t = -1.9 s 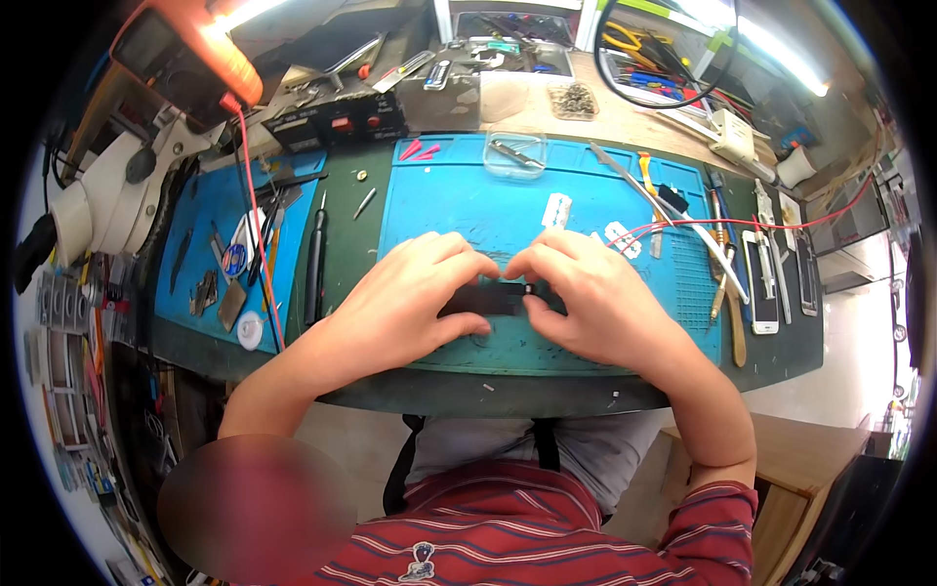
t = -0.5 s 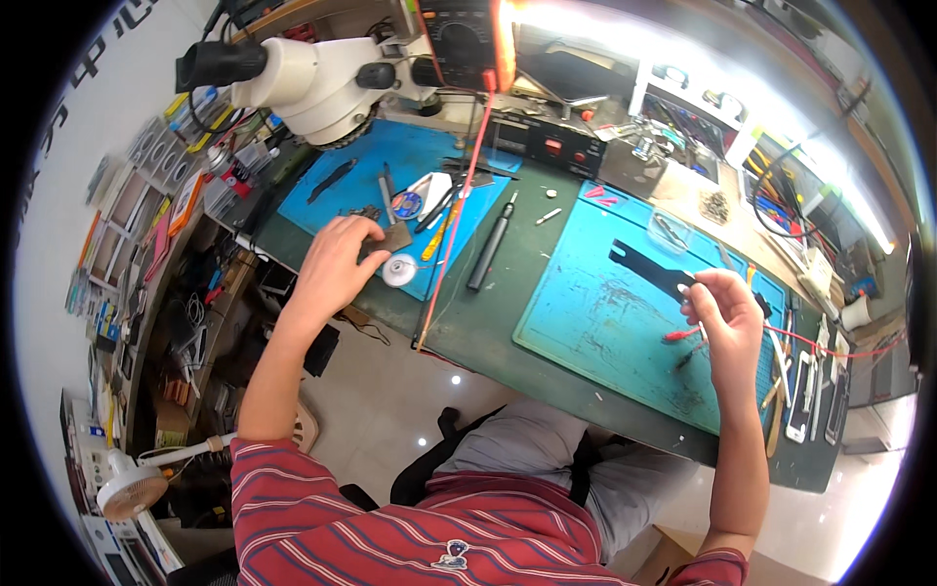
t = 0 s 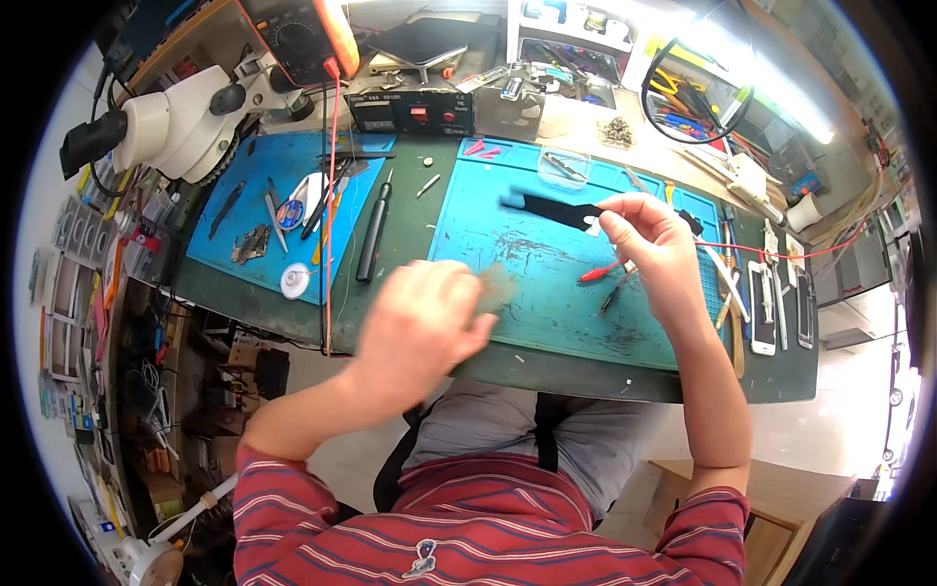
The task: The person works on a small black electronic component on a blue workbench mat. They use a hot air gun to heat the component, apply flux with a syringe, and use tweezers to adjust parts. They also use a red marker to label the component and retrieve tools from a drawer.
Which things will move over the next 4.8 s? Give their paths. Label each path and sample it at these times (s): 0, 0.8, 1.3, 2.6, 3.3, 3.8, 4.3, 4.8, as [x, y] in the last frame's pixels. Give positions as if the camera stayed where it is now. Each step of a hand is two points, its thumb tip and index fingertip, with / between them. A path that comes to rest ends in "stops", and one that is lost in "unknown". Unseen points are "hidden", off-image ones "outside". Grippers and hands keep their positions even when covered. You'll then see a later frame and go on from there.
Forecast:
black flex cable: [556, 211] [510, 268] [507, 271] [513, 260] [544, 259] [563, 272] [551, 303] [544, 311]
small brownish metal plate: [493, 289] [530, 287] stops
left hand: [472, 322]/[469, 297] [488, 288]/[514, 251] [486, 295]/[503, 261] [479, 289]/[498, 252] [514, 302]/[530, 261] [504, 314]/[512, 263] [500, 306]/[505, 280] [496, 290]/[504, 270]
right hand: [604, 218]/[599, 215] [561, 261]/[561, 243] [555, 282]/[546, 249] [556, 267]/[544, 245] [571, 267]/[543, 229] [578, 279]/[564, 262] [553, 320]/[550, 289] [548, 348]/[550, 307]

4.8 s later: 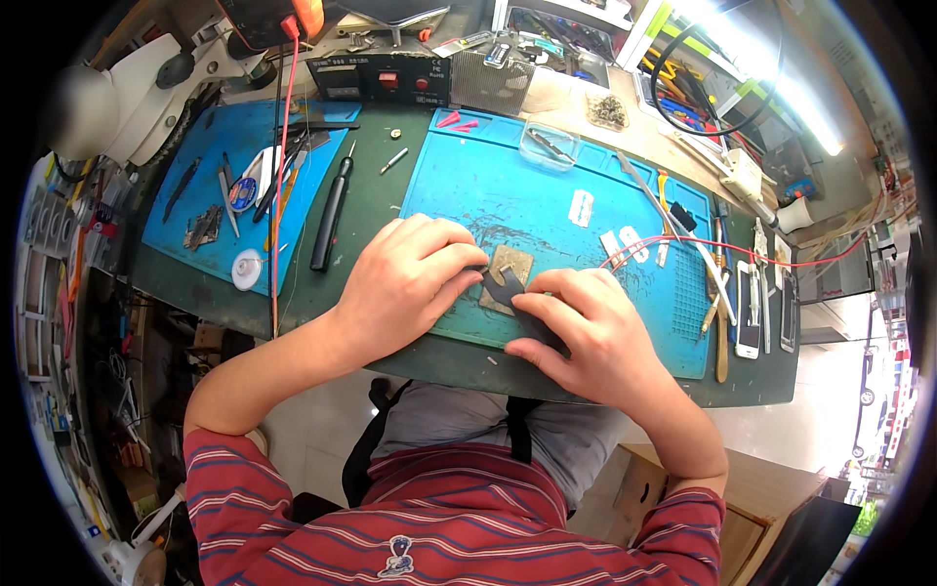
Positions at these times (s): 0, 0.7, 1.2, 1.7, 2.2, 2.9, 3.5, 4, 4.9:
flux syringe with pink tip: [753, 299] [753, 299] [753, 299] [753, 299] [780, 308] [624, 259] [575, 273] [571, 275] [563, 278]
right hand: [524, 347]/[528, 303] [541, 365]/[555, 327] [731, 309]/[739, 290] [775, 302]/[777, 299] [775, 307]/[783, 303] [647, 274]/[647, 250] [599, 259]/[589, 232] [596, 265]/[586, 236] [592, 264]/[575, 238]

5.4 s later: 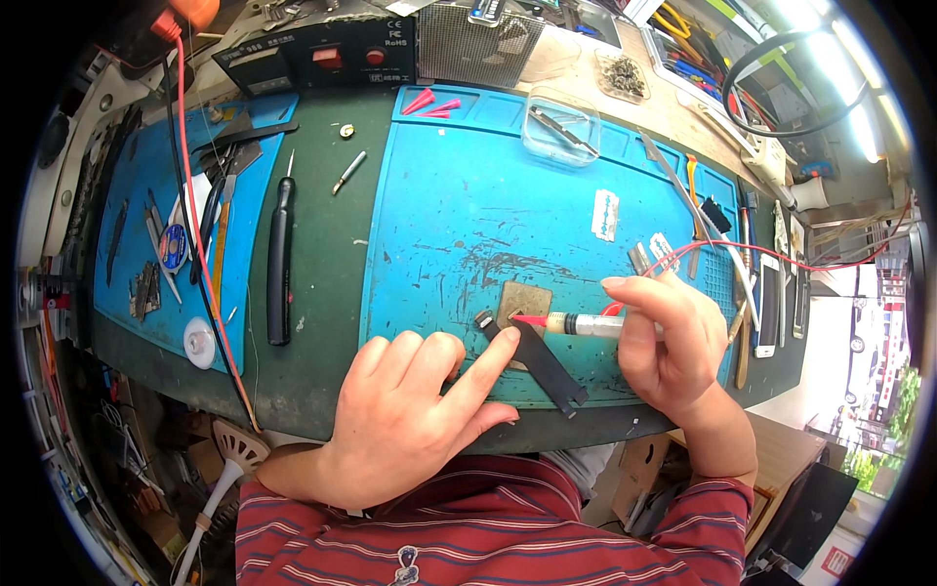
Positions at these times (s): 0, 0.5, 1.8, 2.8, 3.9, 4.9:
flux syringe with pink tip: [593, 325] [593, 325] [593, 326] [590, 328] [587, 336] [769, 310]
right hand: [628, 296]/[610, 277] [631, 299]/[613, 278] [631, 305]/[610, 281] [627, 302]/[606, 281] [621, 328]/[601, 308] [763, 326]/[775, 312]

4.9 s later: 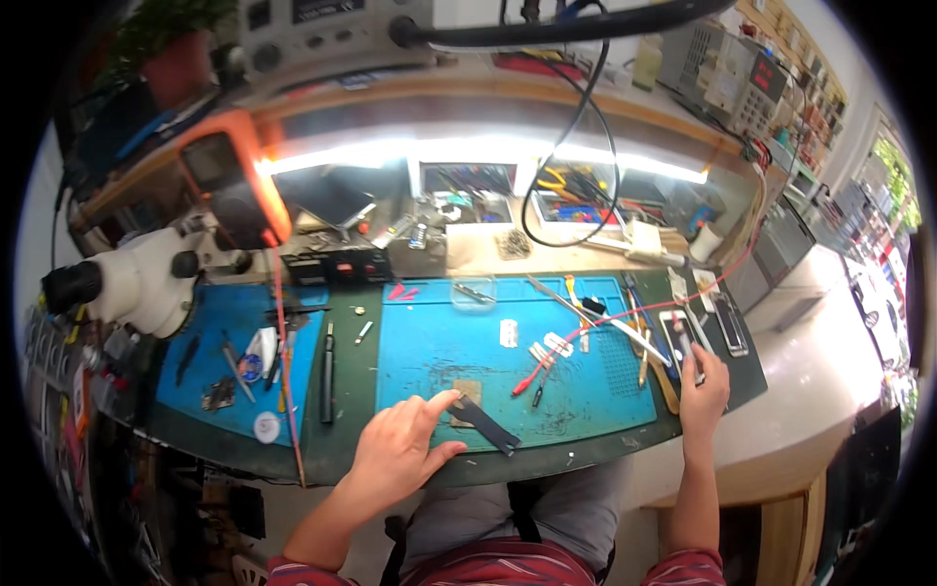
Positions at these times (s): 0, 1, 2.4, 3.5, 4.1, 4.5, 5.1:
left hand: [462, 444]/[455, 406] [268, 71]/[246, 14] [330, 88]/[351, 40] [337, 95]/[359, 39] [346, 91]/[362, 37] [316, 85]/[341, 41] [323, 85]/[347, 40]
right hand: [688, 362]/[694, 346] [687, 361]/[686, 357] [686, 363]/[685, 361] [687, 363]/[686, 361] [692, 364]/[693, 359] [673, 365]/[674, 357] [561, 304]/[565, 296]

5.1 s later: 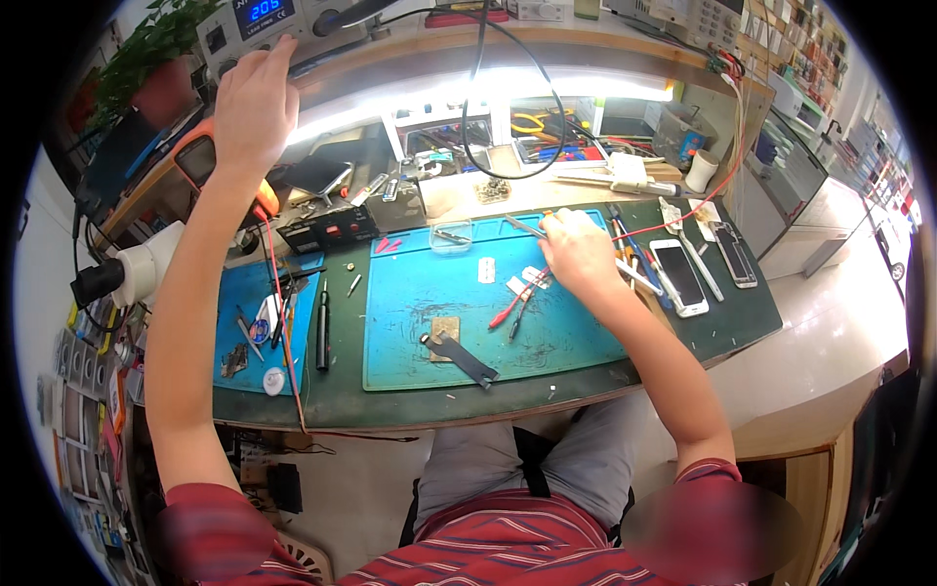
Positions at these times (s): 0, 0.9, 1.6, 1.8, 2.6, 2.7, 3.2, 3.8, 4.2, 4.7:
metal tweezers: hidden hidden hidden hidden hidden hidden hidden [570, 229] [593, 281] [516, 286]
left hand: [279, 81]/[290, 41] [290, 88]/[293, 47] [289, 82]/[290, 42] [289, 84]/[290, 42] [368, 273]/[389, 249] [365, 312]/[384, 290] [342, 302]/[355, 281] [303, 154]/[309, 109] [316, 126]/[303, 70] [339, 105]/[302, 57]
right hand: [544, 240]/[547, 232] [542, 231]/[535, 215] [543, 232]/[536, 217] [540, 232]/[535, 220] [464, 160]/[465, 151] [462, 152]/[464, 144] [475, 136]/[480, 138] [614, 203]/[603, 208] [576, 291]/[580, 288] [483, 292]/[474, 266]

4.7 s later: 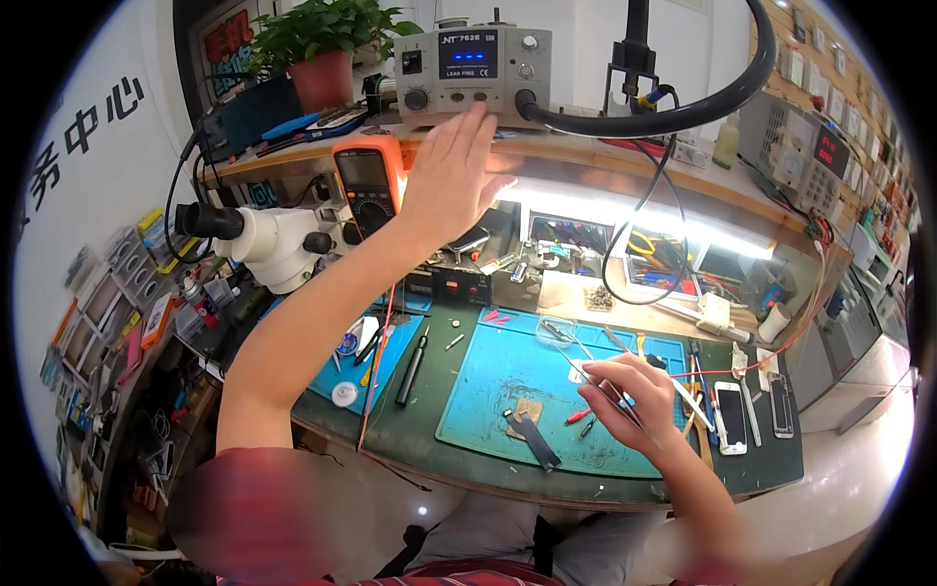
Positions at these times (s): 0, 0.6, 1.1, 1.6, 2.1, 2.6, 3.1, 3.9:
metal tweezers: [611, 396] [587, 417] [599, 417] [593, 414] [593, 415] [585, 416] [588, 422] [664, 364]
black hot air gun with hose: [635, 37] [635, 37] [635, 37] [635, 37] [635, 37] [635, 37] [619, 21] [431, 121]
left hand: [504, 178]/[489, 120] [496, 158]/[482, 131] [499, 161]/[486, 137] [494, 164]/[482, 139] [487, 153]/[480, 129] [569, 27]/[543, 8] [639, 10]/[624, 11] [504, 8]/[477, 12]
right hand: [580, 391]/[585, 369] [568, 408]/[566, 385] [569, 403]/[567, 381] [567, 403]/[565, 380] [566, 403]/[564, 381] [564, 404]/[563, 383] [567, 407]/[570, 381] [643, 336]/[654, 317]

